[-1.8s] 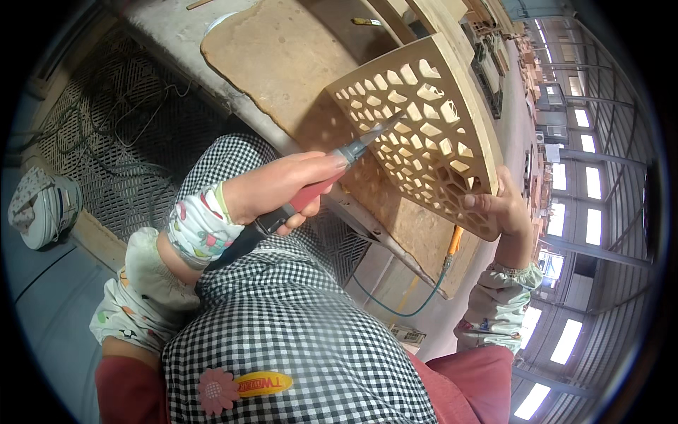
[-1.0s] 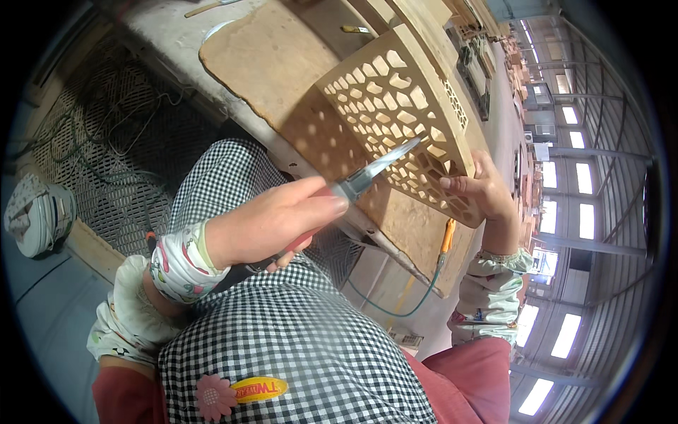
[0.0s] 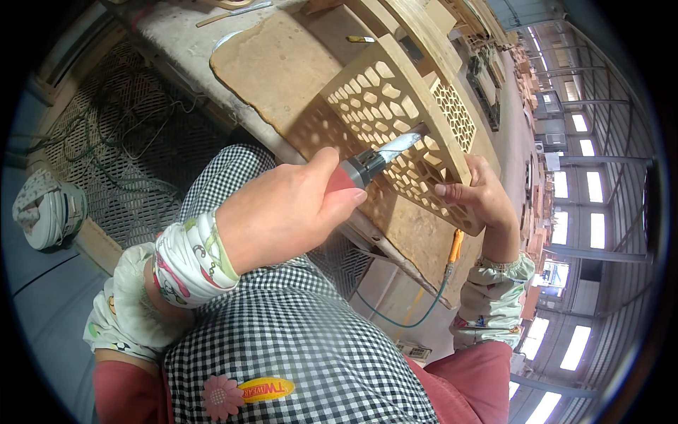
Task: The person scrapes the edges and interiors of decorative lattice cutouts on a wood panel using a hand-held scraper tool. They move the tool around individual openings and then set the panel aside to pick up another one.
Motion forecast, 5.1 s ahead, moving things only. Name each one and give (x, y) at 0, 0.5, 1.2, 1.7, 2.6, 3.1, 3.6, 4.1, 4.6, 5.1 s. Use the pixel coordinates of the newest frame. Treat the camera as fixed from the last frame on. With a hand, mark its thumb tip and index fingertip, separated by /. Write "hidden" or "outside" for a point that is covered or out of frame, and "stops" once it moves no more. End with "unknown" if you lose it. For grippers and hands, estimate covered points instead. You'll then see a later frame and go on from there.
wooden lattice panel: (403, 129) (398, 131) (389, 135) (390, 147) (384, 144) (392, 139) (396, 136) (414, 117) (405, 126) (405, 129)
red-handled scraper tool: (341, 178) (335, 189) (319, 211) (320, 220) (324, 224) (330, 212) (325, 208) (304, 231) (340, 178) (347, 173)
left hand: (350, 196)/(322, 183) (343, 203)/(327, 192) (326, 193)/(326, 220) (331, 198)/(334, 227) (329, 192)/(337, 248) (340, 174)/(346, 229) (332, 176)/(337, 231) (314, 245)/(305, 227) (349, 188)/(335, 177) (359, 182)/(341, 180)
right hand: (436, 190)/(429, 167) (427, 189)/(423, 163) (417, 198)/(417, 173) (424, 211)/(419, 183) (429, 212)/(425, 184) (432, 200)/(427, 182) (434, 196)/(430, 176) (473, 142)/(473, 150) (447, 165)/(464, 192) (450, 166)/(465, 193)

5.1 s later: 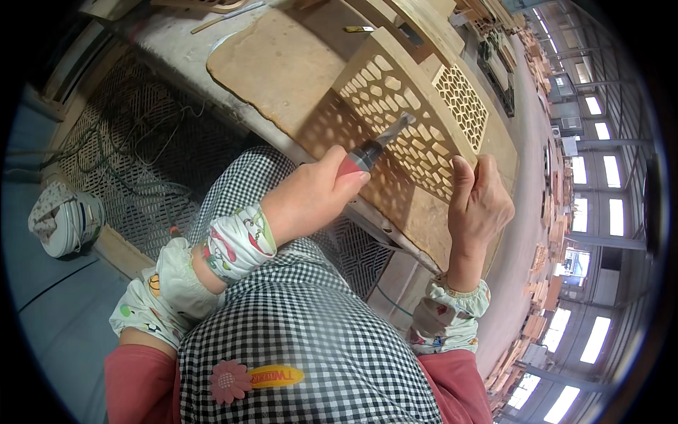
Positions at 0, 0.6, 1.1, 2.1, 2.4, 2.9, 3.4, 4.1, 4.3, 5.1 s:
wooden lattice panel: (405, 119) (404, 116) (410, 115) (408, 114) (412, 118) (411, 104) (436, 106) (435, 107) (435, 106) (420, 104)
red-handled scraper tool: (347, 167) (343, 163) (329, 158) (324, 174) (311, 186) (329, 163) (341, 175) (347, 163) (342, 163) (335, 161)
left hand: (360, 175)/(342, 174) (349, 179)/(331, 170) (334, 169)/(312, 164) (343, 152)/(333, 174) (326, 174)/(316, 188) (337, 166)/(324, 174) (348, 151)/(351, 179) (362, 138)/(352, 165) (358, 141)/(346, 166) (345, 167)/(324, 169)
right hand: (453, 154)/(472, 182) (462, 145)/(477, 170) (457, 151)/(455, 145) (454, 165)/(449, 154) (456, 164)/(451, 147) (393, 52)/(366, 19) (417, 63)/(385, 30) (414, 60)/(383, 30) (410, 54)/(380, 24) (407, 47)/(380, 18)

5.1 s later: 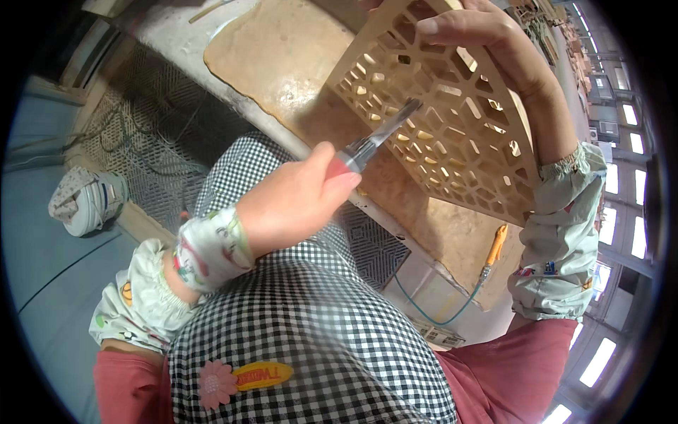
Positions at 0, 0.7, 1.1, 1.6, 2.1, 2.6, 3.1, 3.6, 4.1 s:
wooden lattice panel: (440, 111) (432, 107) (432, 106) (432, 106) (429, 108) (416, 105) (425, 108) (363, 110) (368, 113)
red-handled scraper tool: (337, 170) (345, 168) (345, 161) (333, 183) (345, 163) (336, 167) (346, 155) (314, 187) (340, 211)
left hand: (347, 179)/(325, 177) (349, 178)/(326, 170) (351, 170)/(328, 162) (348, 160)/(342, 185) (350, 172)/(328, 164) (346, 172)/(326, 164) (350, 163)/(330, 161) (321, 195)/(304, 189) (345, 216)/(326, 207)
right hand: (420, 31)/outside (449, 21)/outside (458, 29)/(437, 5) (461, 31)/(440, 8) (448, 26)/(428, 5) (431, 30)/(402, 1) (438, 26)/(420, 3) (399, 70)/(342, 5) (425, 70)/(354, 7)

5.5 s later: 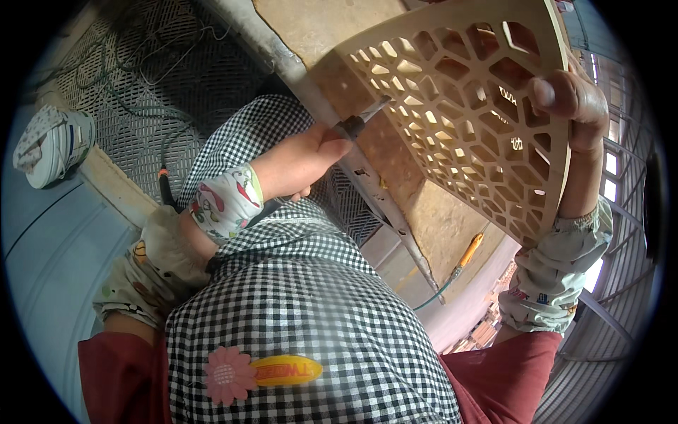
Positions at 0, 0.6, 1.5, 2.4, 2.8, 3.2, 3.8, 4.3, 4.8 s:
wooden lattice panel: (468, 114) (464, 114) (460, 108) (468, 108) (468, 107) (473, 107) (475, 101) (476, 103) (477, 107)
red-handled scraper tool: (326, 146) (337, 140) (331, 140) (336, 143) (335, 144) (311, 173) (330, 160) (334, 154) (323, 162)
left hand: (346, 145)/(335, 146) (346, 148)/(326, 138) (341, 148)/(323, 137) (353, 142)/(340, 148) (355, 139)/(344, 144) (327, 158)/(320, 174) (354, 131)/(344, 165) (360, 129)/(345, 154) (346, 149)/(336, 168)
right hand: (543, 89)/(547, 106) (544, 97)/(540, 85) (542, 78)/(484, 25) (539, 77)/(489, 26) (541, 73)/(493, 31) (542, 66)/(511, 47) (543, 71)/(526, 67) (537, 65)/(499, 36) (529, 58)/(494, 29)

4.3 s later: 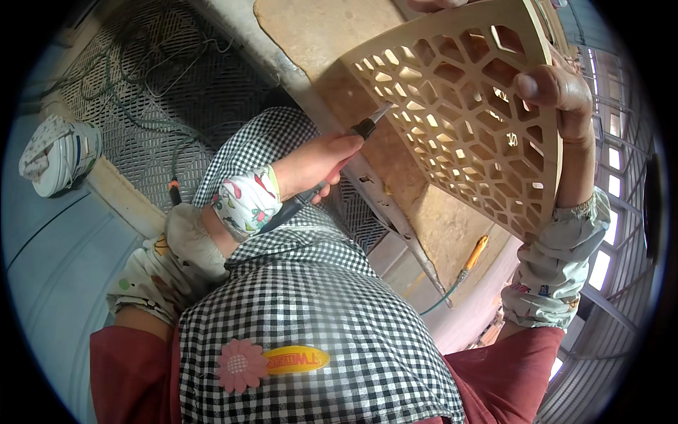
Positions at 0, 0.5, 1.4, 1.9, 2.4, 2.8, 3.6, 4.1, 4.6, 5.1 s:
wooden lattice panel: (466, 109) (469, 112) (475, 115) (473, 117) (461, 121) (465, 129) (485, 149) (484, 136) (467, 118) (454, 108)
red-handled scraper tool: (337, 162) (327, 170) (354, 152) (332, 185) (302, 186) (293, 178) (236, 251) (253, 188) (273, 178) (314, 156)
left hand: (361, 137)/(348, 162) (348, 157)/(339, 175) (381, 144)/(363, 152) (348, 188)/(330, 195) (302, 201)/(283, 169) (291, 192)/(283, 158) (230, 258)/(252, 226) (265, 199)/(237, 175) (282, 187)/(262, 166) (321, 167)/(296, 148)
right hand: (521, 69)/(486, 43) (515, 62)/(482, 35) (508, 69)/(465, 18) (501, 70)/(469, 33) (523, 144)/(527, 127) (513, 151)/(523, 142) (525, 156)/(528, 161) (524, 150)/(528, 163) (518, 169)/(511, 157) (501, 177)/(497, 155)

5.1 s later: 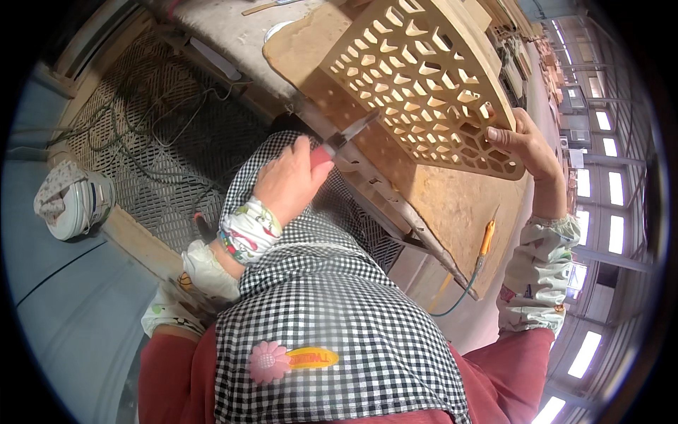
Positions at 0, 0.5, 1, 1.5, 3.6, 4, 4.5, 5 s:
wooden lattice panel: (429, 87) (429, 93) (448, 99) (442, 97) (421, 95) stops
red-handled scraper tool: (319, 157) (334, 140) (342, 131) (343, 136) (328, 151) (334, 151) (336, 141) (327, 144)
left hand: (326, 165)/(302, 152) (336, 150)/(318, 133) (347, 137)/(329, 129) (346, 145)/(329, 134) (343, 152)/(328, 155) (345, 157)/(328, 150) (340, 149)/(325, 138) (329, 154)/(314, 144)
right hand: (484, 132)/(477, 119) (484, 121)/(471, 105) (487, 127)/(474, 115) (491, 130)/(477, 109) (493, 147)/(484, 131) (493, 142)/(482, 125) (490, 141)/(478, 125) (490, 139)/(476, 121)

